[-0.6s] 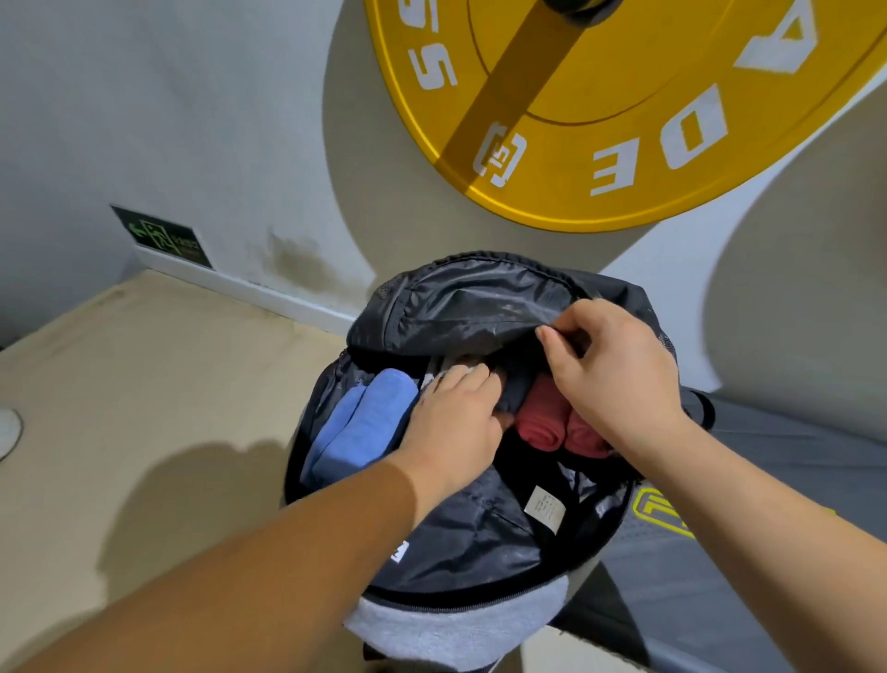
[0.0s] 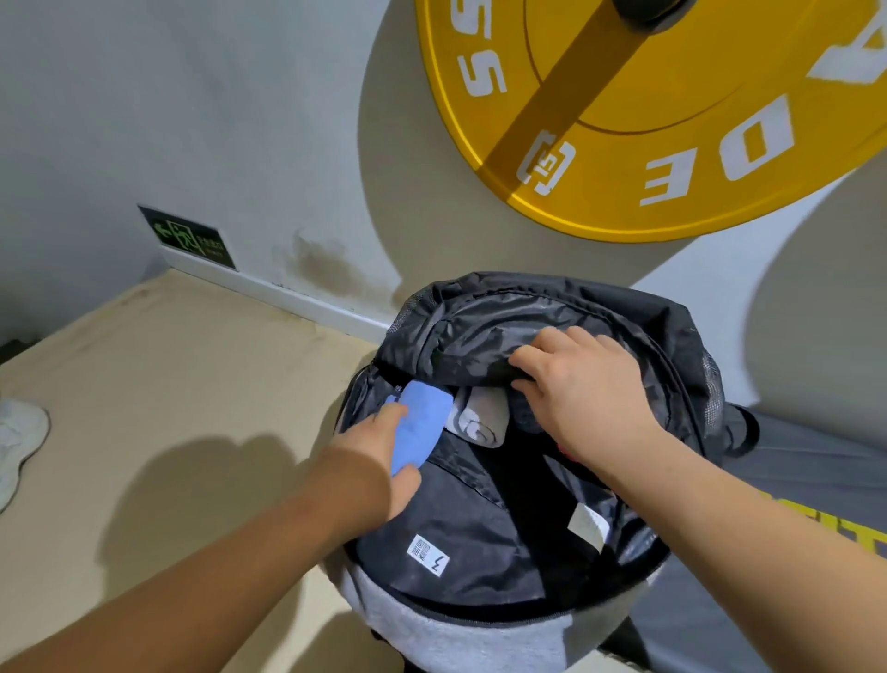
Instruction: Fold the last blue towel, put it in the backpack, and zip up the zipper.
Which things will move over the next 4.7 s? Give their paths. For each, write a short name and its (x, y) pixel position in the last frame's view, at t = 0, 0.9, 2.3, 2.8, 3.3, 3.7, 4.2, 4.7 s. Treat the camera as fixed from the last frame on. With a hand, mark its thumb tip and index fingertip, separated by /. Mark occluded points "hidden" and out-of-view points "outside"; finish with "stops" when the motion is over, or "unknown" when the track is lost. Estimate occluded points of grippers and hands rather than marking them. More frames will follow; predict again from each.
rolled blue towel: (416, 423) (438, 388) hidden hidden hidden hidden hidden hidden
gray and black backpack: (520, 465) (522, 459) (522, 462) (525, 441) (524, 437) (525, 437) (527, 433) (524, 430)
left hand: (410, 466)/(404, 408) (434, 393)/(418, 372) (333, 398)/(339, 407) (353, 381)/(384, 367) (369, 371)/(375, 362) (389, 395)/(400, 373) (403, 378)/(400, 380) (386, 362)/(383, 367)
right hand: (526, 390)/(532, 375) (535, 362)/(541, 355) (459, 497)/(494, 512) (373, 474)/(366, 406) (384, 413)/(408, 400) (405, 423)/(406, 391) (414, 410)/(412, 390) (408, 414)/(414, 386)

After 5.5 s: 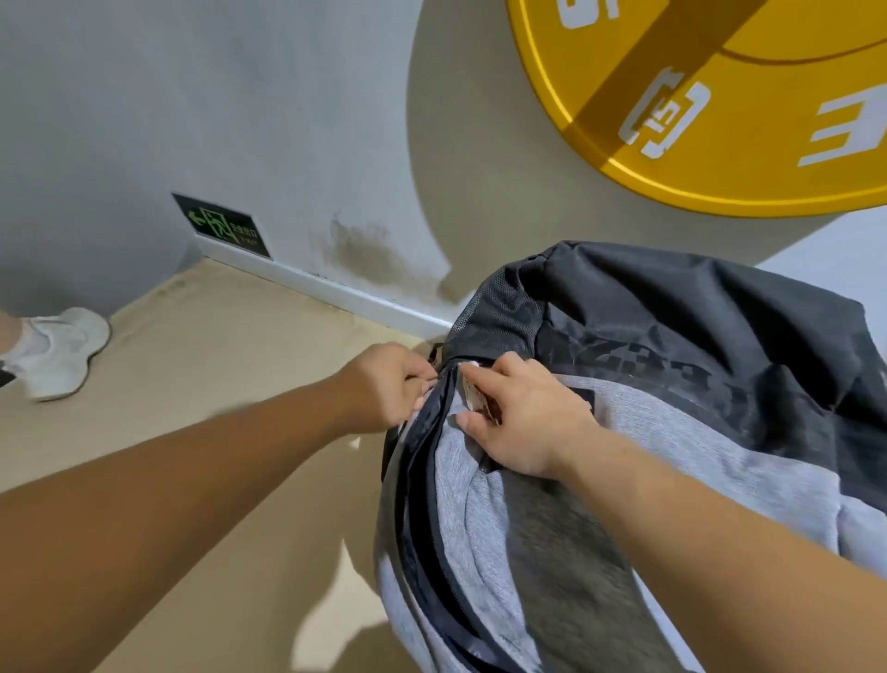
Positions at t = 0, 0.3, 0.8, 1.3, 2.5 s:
gray and black backpack: (631, 458) (626, 459) (627, 503) (647, 511) (696, 575)
left hand: (424, 376)/(421, 400) (401, 463)/(399, 480) (394, 624)/(414, 665) outside outside
right hand: (455, 407)/(460, 355) (448, 408)/(453, 376) (456, 473)/(439, 408) (440, 598)/(411, 555) outside

